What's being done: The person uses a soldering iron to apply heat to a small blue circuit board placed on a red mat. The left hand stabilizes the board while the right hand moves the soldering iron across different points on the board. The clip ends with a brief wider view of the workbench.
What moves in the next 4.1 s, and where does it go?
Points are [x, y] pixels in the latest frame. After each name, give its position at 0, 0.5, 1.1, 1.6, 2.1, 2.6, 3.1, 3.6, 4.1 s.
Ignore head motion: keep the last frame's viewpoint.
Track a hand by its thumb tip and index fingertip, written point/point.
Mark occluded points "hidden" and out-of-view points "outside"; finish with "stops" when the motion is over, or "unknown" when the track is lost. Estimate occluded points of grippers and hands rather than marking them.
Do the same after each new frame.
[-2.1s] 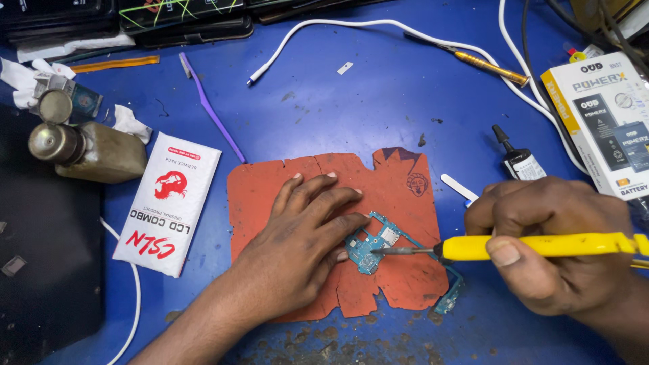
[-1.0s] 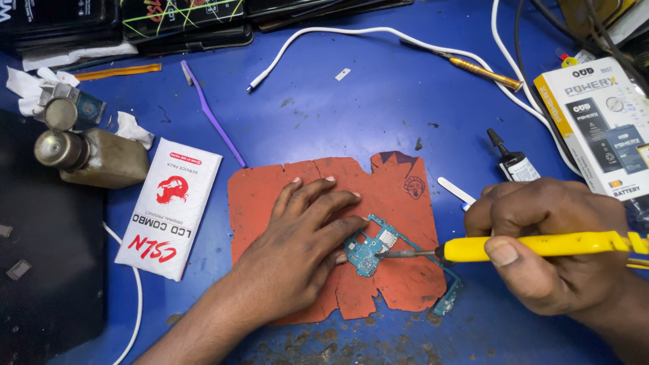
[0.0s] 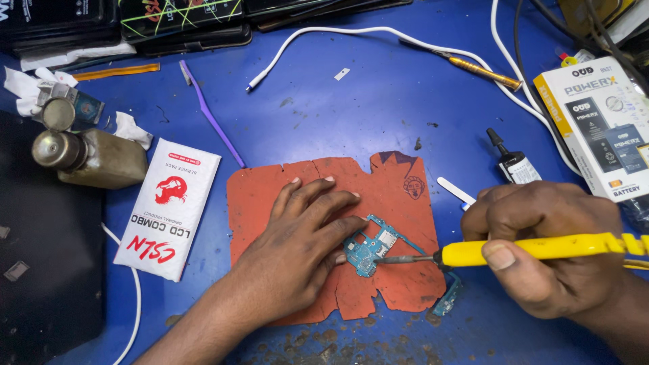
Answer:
yellow soldering iron: [513, 250] [510, 252] [507, 250] [499, 251] [504, 256] [503, 258] [502, 259] [500, 257] [499, 253]
right hand: [494, 240]/[502, 233] [490, 240]/[499, 233] [487, 239]/[497, 231] [482, 239]/[493, 233] [483, 245]/[494, 241] [483, 248]/[492, 243] [479, 249]/[491, 242] [477, 247]/[488, 239] [479, 244]/[488, 234]

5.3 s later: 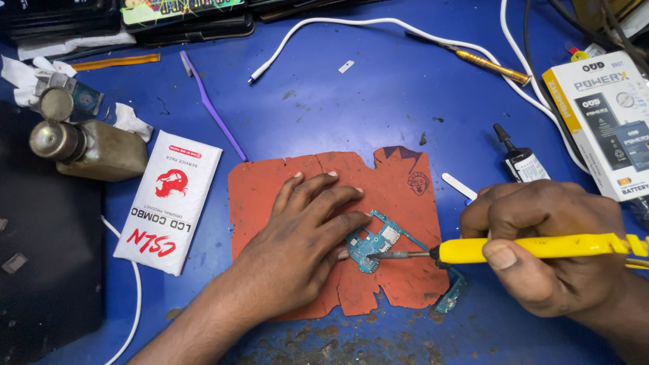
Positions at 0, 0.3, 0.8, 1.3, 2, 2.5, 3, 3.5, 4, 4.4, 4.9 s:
yellow soldering iron: [510, 248] [506, 250] [513, 249] [514, 249] [524, 247] [526, 248] [528, 247] [531, 249] [528, 252] stops
right hand: [492, 237]/[501, 227] [489, 237]/[500, 228] [495, 237]/[505, 228] [496, 237]/[507, 229] [503, 235]/[514, 227] [505, 235]/[514, 230] [507, 234]/[516, 226] [507, 236]/[518, 231] [504, 239]/[513, 234] stops

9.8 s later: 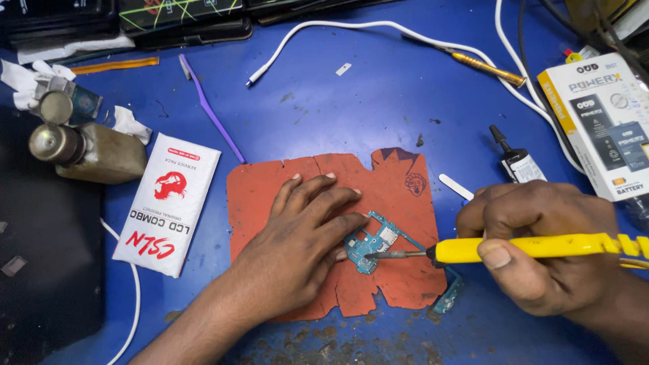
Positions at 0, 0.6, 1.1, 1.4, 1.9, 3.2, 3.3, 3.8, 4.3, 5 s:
yellow soldering iron: [507, 248] [503, 251] [509, 250] [506, 251] [494, 250] [506, 255] [506, 256] [511, 258] [512, 258] [503, 257]
right hand: [485, 237]/[496, 227] [483, 241]/[494, 230] [487, 241]/[497, 230] [484, 240]/[495, 230] [476, 238]/[487, 229] [482, 244]/[490, 237] [482, 246]/[493, 239] [487, 248]/[496, 242] [489, 249]/[498, 243] [484, 248]/[494, 240]

